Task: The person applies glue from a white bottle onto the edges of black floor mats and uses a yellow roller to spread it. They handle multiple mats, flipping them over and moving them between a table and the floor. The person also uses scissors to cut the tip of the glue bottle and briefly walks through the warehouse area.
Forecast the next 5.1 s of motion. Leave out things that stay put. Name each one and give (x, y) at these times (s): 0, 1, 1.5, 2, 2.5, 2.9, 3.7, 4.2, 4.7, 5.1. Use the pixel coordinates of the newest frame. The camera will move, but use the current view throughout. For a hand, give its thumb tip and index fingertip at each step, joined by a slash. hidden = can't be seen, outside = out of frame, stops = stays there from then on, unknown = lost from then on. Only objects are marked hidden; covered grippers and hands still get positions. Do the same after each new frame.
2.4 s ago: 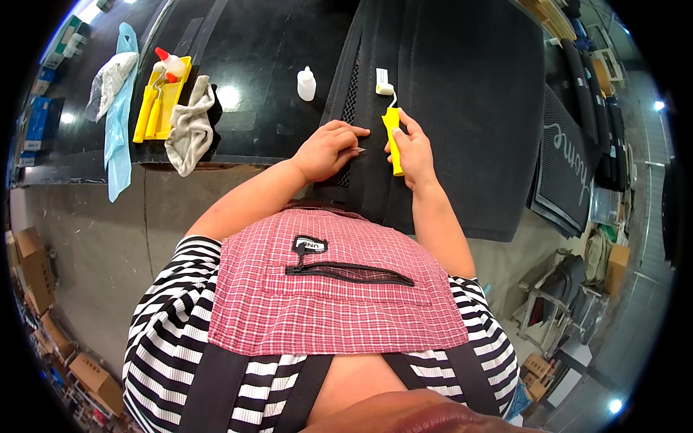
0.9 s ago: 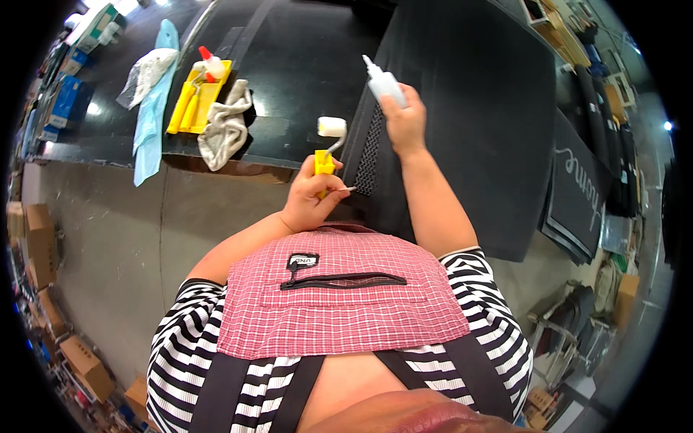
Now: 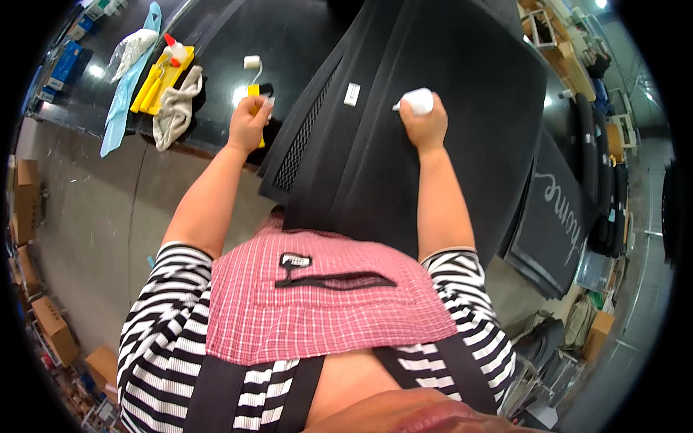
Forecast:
white glue bottle: (417, 102) (428, 89) (419, 89) (422, 88) (422, 89) (420, 97) (429, 96) (426, 100) (425, 101) (418, 102)
right hand: (402, 103)/(416, 101) (416, 85)/(417, 85) (407, 88)/(416, 89) (412, 82)/(413, 86) (413, 83)/(414, 87) (410, 92)/(410, 93) (420, 89)/(419, 92) (415, 96)/(416, 98) (414, 96)/(413, 98) (407, 97)/(409, 101)

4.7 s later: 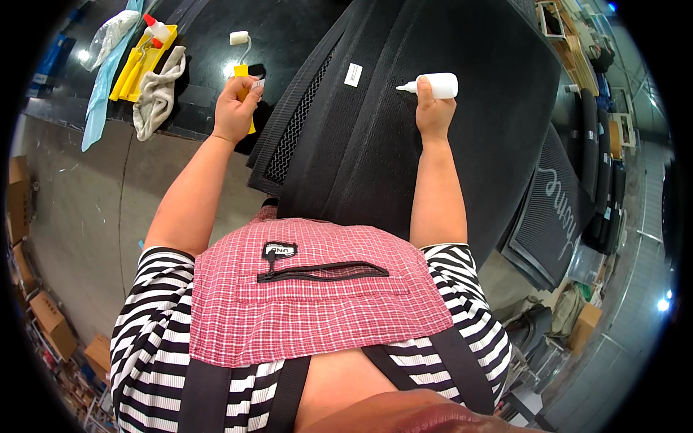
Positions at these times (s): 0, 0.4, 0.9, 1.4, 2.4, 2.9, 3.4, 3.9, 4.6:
small roller with yellow handle: (241, 78) (241, 78) (241, 78) (241, 77) (241, 77) (241, 79) (192, 101) (155, 118) (303, 124)
white glue bottle: (433, 86) (425, 86) (435, 80) (431, 72) (431, 78) (448, 82) (252, 70) (237, 58) (224, 59)
small white label: (258, 86) (257, 86) (257, 86) (256, 87) (257, 87) (258, 86) (210, 109) (173, 118) (371, 129)
left hand: (259, 88)/(257, 89) (259, 89)/(256, 89) (259, 88)/(258, 88) (258, 89)/(257, 90) (258, 89)/(256, 89) (259, 89)/(257, 90) (214, 110)/(210, 110) (173, 119)/(175, 116) (313, 146)/(325, 130)
right hand: (420, 79)/(419, 81) (412, 80)/(414, 84) (424, 72)/(423, 74) (419, 66)/(423, 70) (419, 73)/(421, 76) (451, 73)/(433, 71) (267, 59)/(250, 81) (258, 52)/(227, 63) (380, 126)/(380, 126)

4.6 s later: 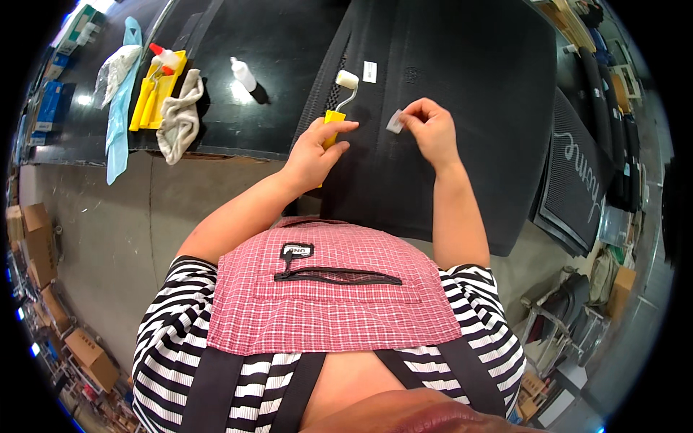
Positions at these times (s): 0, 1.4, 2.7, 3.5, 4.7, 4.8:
small roller with yellow handle: (332, 126) (327, 126) (413, 114) (422, 101) (416, 117) (416, 118)
small white label: (396, 121) (409, 77) stops
left hand: (345, 145)/(354, 128) (335, 148)/(342, 130) (392, 166)/(408, 130) (392, 168)/(404, 140) stops
right hand: (403, 117)/(404, 116) (414, 69)/(418, 72) (410, 133)/(423, 108) (422, 114)/(426, 95) (415, 133)/(421, 113) (414, 133)/(421, 114)

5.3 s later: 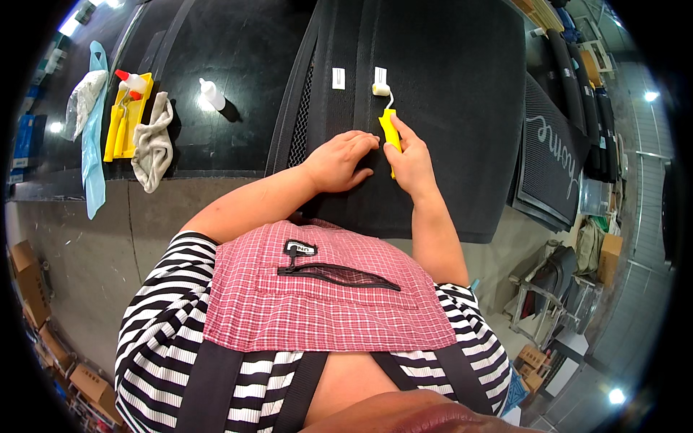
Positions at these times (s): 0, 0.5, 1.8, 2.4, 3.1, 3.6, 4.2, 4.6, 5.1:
small roller with yellow handle: (389, 126) (391, 118) (391, 110) (389, 121) (388, 127) (389, 125) (393, 117) (411, 119) (404, 122)
left hand: (369, 172)/(376, 146) (368, 172)/(377, 146) (367, 171)/(377, 146) (357, 116)/(371, 98) (351, 74)/(377, 66) (362, 69)/(380, 65) (364, 56)/(376, 44) (365, 61)/(376, 50) (376, 75)/(374, 53)
right hand: (388, 142)/(393, 119) (388, 134)/(395, 108) (389, 123)/(394, 102) (388, 139)/(393, 113) (386, 148)/(393, 121) (387, 144)/(392, 118) (391, 138)/(398, 110) (404, 136)/(416, 113) (395, 141)/(407, 118)

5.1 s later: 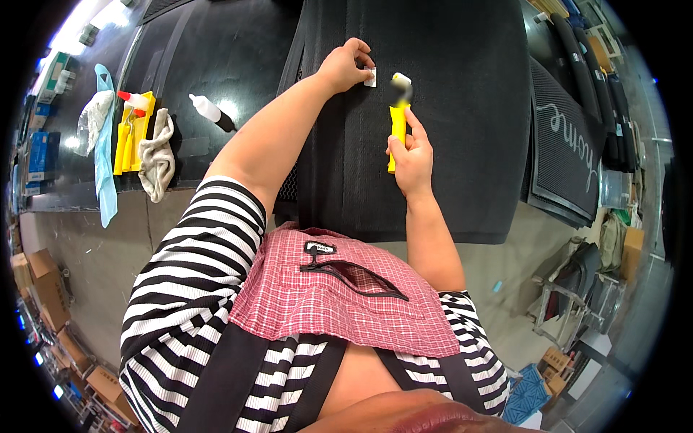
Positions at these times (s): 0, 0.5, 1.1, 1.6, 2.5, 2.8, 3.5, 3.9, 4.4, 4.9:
small roller with yellow handle: (398, 119) (397, 117) (397, 102) (384, 100) (379, 112) (378, 118) (382, 120) (374, 120) (376, 132) (376, 104)
left hand: (370, 73)/(366, 52) (367, 79)/(371, 48) (368, 77)/(370, 37) (372, 82)/(371, 40) (362, 163)/(366, 146) stops
right hand: (391, 139)/(403, 114) (388, 138)/(399, 112) (391, 122)/(399, 97) (386, 112)/(387, 90) (382, 129)/(386, 105) (382, 137)/(387, 110) (385, 143)/(391, 116) (379, 135)/(384, 109) (383, 152)/(389, 127) (380, 117)/(386, 96)

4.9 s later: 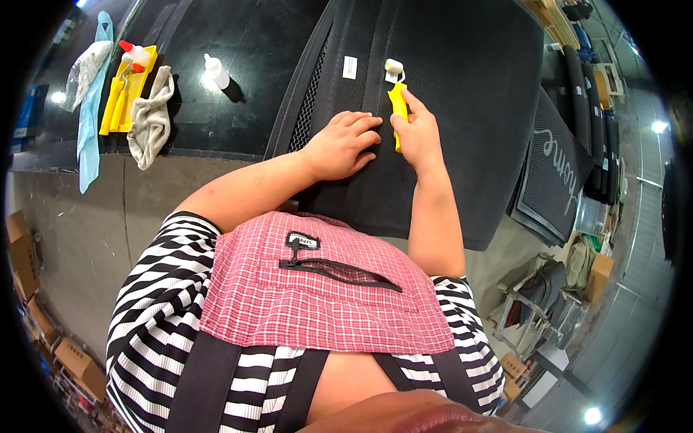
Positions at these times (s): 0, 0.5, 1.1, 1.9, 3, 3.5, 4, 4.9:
small roller with yellow handle: (398, 102) (447, 102) (460, 135) (438, 133) (244, 97) (244, 97) (244, 97) hidden
small white label: (392, 71) (392, 71) (392, 71) (392, 71) (392, 71) (389, 70) (436, 63) hidden
stack of black floor mats: (417, 111) (417, 111) (417, 111) (417, 111) (421, 96) (420, 83) (447, 96) outside
left hand: (369, 156)/(376, 140) (370, 155)/(376, 140) (383, 98)/(381, 87) (345, 174)/(345, 171) (319, 96)/(295, 79) (337, 73)/(337, 58) (345, 78)/(350, 33) unknown
right hand: (396, 115)/(403, 94) (440, 116)/(456, 95) (433, 147)/(457, 134) (421, 145)/(443, 128) (509, 188)/(522, 188) (516, 151)/(505, 152) (561, 197)/(559, 183) (586, 16)/(580, 10)

